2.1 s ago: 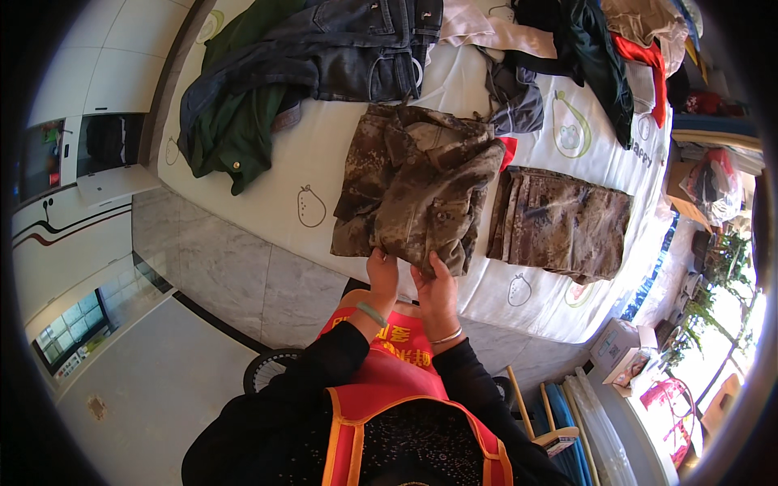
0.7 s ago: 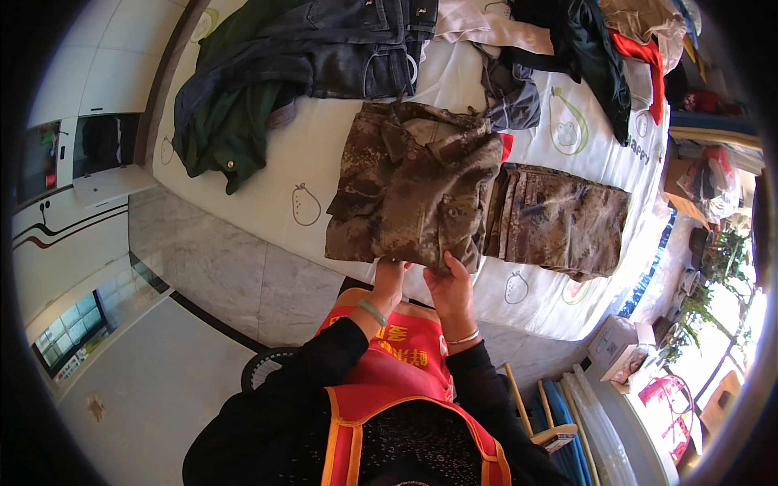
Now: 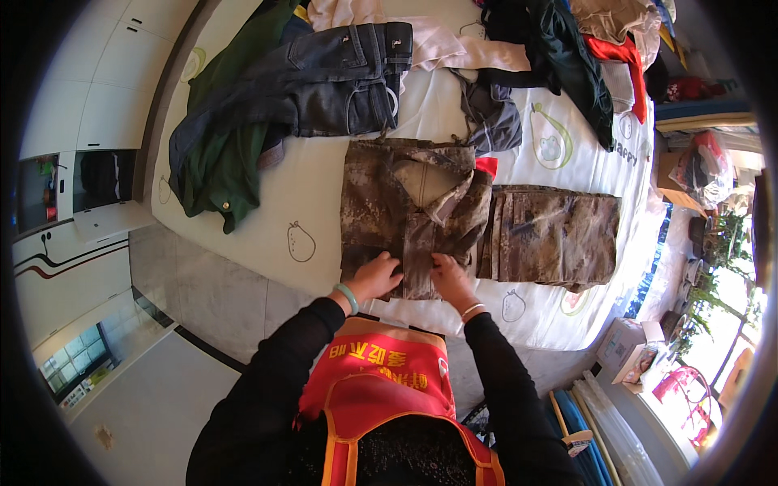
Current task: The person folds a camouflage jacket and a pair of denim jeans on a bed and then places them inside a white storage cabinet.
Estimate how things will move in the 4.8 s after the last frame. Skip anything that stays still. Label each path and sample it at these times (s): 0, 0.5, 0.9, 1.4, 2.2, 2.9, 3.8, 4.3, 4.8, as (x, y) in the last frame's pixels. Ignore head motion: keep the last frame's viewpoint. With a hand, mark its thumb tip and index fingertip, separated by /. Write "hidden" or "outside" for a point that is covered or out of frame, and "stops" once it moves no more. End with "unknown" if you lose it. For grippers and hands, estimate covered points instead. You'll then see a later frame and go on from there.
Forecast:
camouflage jacket: (415, 219) (416, 218) (411, 218) (412, 217) (412, 217) (404, 251) (419, 306) (401, 245) (390, 237)
left hand: (400, 276)/(399, 263) (401, 166)/(406, 159) (399, 147)/(395, 144) (402, 196)/(401, 168) (345, 213)/(326, 200) (350, 262)/(342, 244) (362, 336)/(353, 310) (349, 286)/(332, 266) (492, 270)/(473, 243)
right hand: (436, 265)/(438, 257) (460, 179)/(460, 173) (452, 153)/(457, 154) (441, 195)/(449, 172) (475, 240)/(481, 234) (447, 277)/(449, 267) (487, 325)/(487, 307) (463, 282)/(469, 263) (547, 291)/(540, 288)

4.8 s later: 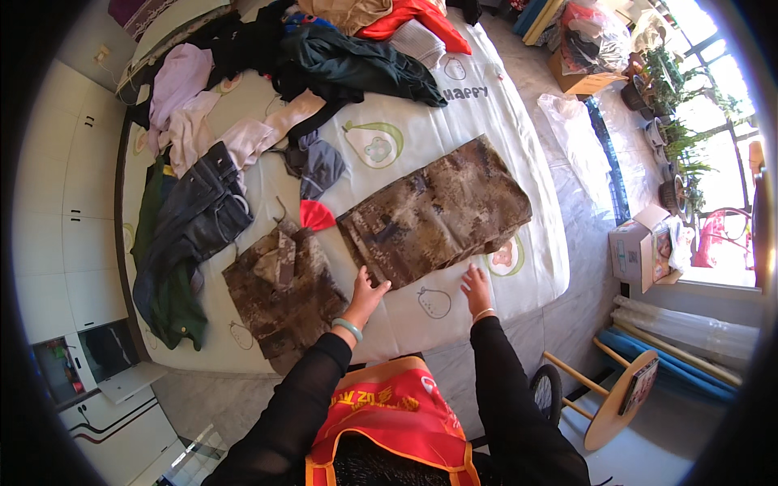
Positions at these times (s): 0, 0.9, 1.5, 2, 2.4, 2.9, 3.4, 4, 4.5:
folded camouflage trousers: (435, 213) (444, 243) (157, 402) (129, 431) (86, 411) (104, 401) (102, 397) (93, 393) (95, 388)
left hand: (386, 281)/(364, 268) (376, 271)/(375, 264) (169, 463)/(167, 449) (150, 478)/(148, 471) (104, 455)/(104, 450) (95, 429)/(94, 423) unknown
right hand: (473, 266)/(472, 267) (534, 214)/(524, 206) (128, 312)/(126, 286) (75, 361)/(73, 351) (45, 344)/(45, 339) (82, 335)/(86, 336) (115, 355)/(121, 359) (74, 357)/(76, 354) (75, 372)/(77, 373)

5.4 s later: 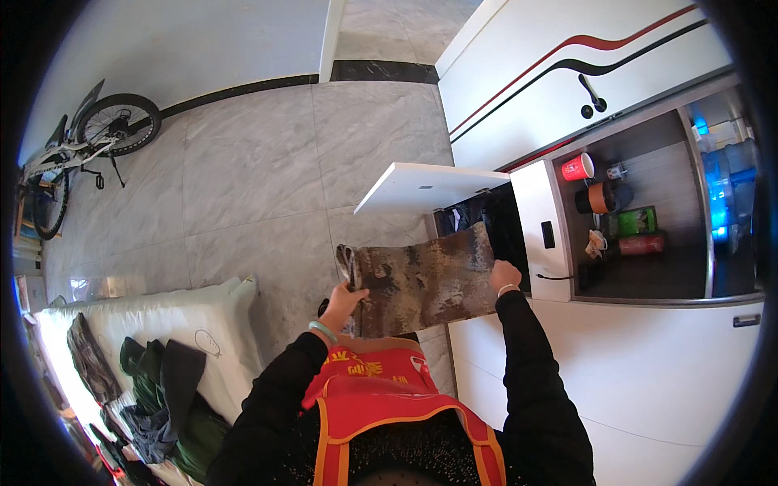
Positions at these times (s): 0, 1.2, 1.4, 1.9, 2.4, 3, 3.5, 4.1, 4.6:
folded camouflage trousers: (419, 283) (501, 240) (506, 232) (505, 225) (503, 221) (503, 221) (503, 221) hidden hidden
left hand: (366, 290)/(350, 282) (493, 234)/(495, 228) (496, 229)/(498, 221) (496, 236)/(501, 217) (490, 252)/(495, 237) (494, 262)/(504, 246) (468, 258)/(482, 241) (331, 284)/(311, 261) (236, 387)/(207, 378)
right hand: (498, 268)/(499, 267) (543, 264)/(549, 263) (542, 264)/(549, 262) (545, 248)/(552, 246) (548, 222)/(555, 219) (550, 212)/(558, 210) (532, 199)/(541, 195) (409, 229)/(413, 219) (227, 311)/(219, 295)

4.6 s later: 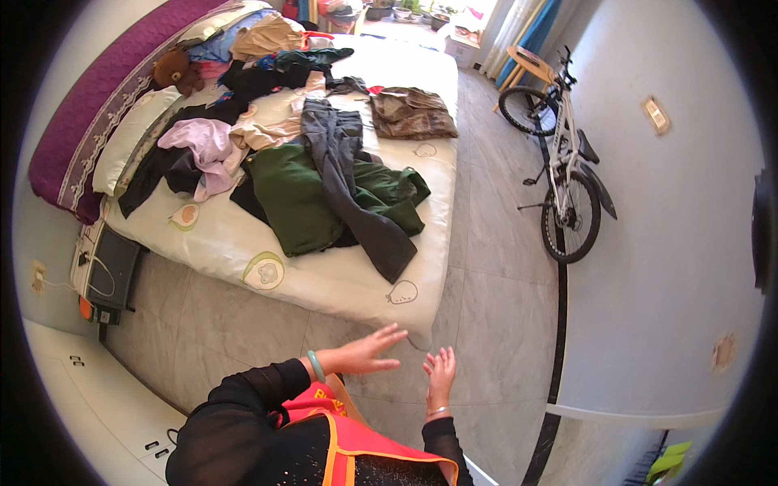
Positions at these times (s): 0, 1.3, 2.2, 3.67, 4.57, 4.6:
dark denim jeans: (340, 182) (340, 182) (341, 179) (351, 247) (273, 151) (265, 165)
left hand: (396, 367)/(405, 333) (351, 206)/(341, 198) (327, 185)/(325, 187) (328, 249)/(322, 252) (201, 131)/(199, 123) (200, 145)/(199, 141)
right hand: (438, 357)/(448, 348) (461, 49)/(456, 15) (346, 238)/(352, 230) (462, 381)/(457, 370) (427, 231)/(423, 220) (407, 239)/(404, 230)

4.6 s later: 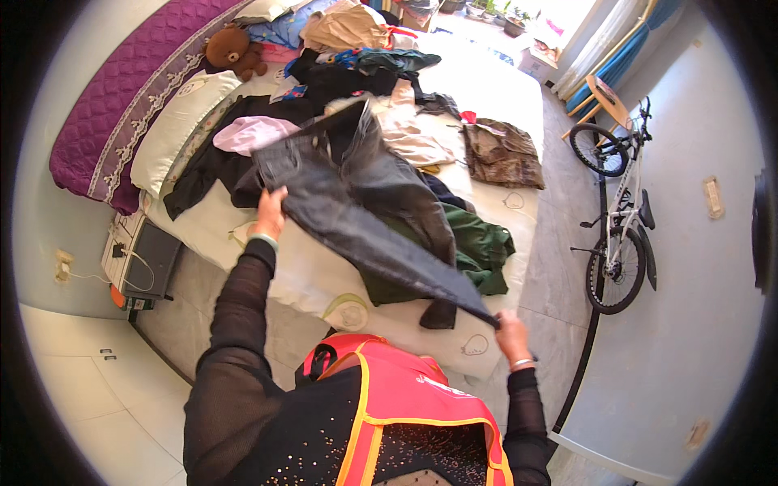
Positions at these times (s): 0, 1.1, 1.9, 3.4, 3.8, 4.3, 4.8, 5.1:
dark denim jeans: (359, 207) (350, 239) (346, 216) (410, 218) (403, 221) (361, 232) (372, 241) (363, 238)
left hand: (291, 189)/(287, 181) (281, 255)/(280, 256) (405, 247)/(406, 238) (400, 190)/(406, 184) (436, 193)/(445, 179) (315, 279)/(309, 271) (298, 259)/(295, 269) (295, 252)/(296, 254)
right hand: (507, 327)/(507, 320) (447, 333)/(450, 328) (447, 320)/(452, 318) (524, 332)/(533, 328) (545, 291)/(548, 289) (448, 346)/(451, 347) (519, 380)/(522, 376) (534, 369)/(539, 361)

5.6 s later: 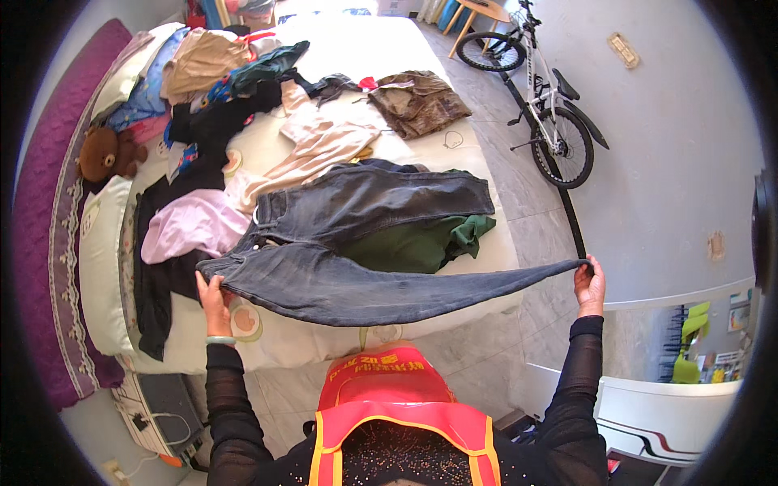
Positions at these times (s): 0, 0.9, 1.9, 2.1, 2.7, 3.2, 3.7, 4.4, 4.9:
dark denim jeans: (346, 255) (394, 202) (413, 164) (419, 153) (417, 174) (385, 131) (452, 249) (442, 320) (438, 317)
left hand: (221, 276)/(202, 267) (266, 172)/(261, 177) (338, 234)/(334, 214) (313, 231)/(310, 214) (248, 224)/(253, 219) (228, 142)/(235, 129) (332, 235)/(345, 227) (391, 301)/(397, 293) (469, 322)/(466, 309)
right hand: (593, 257)/(591, 256) (486, 195)/(492, 198) (569, 110)/(554, 107) (603, 87)/(588, 75) unknown

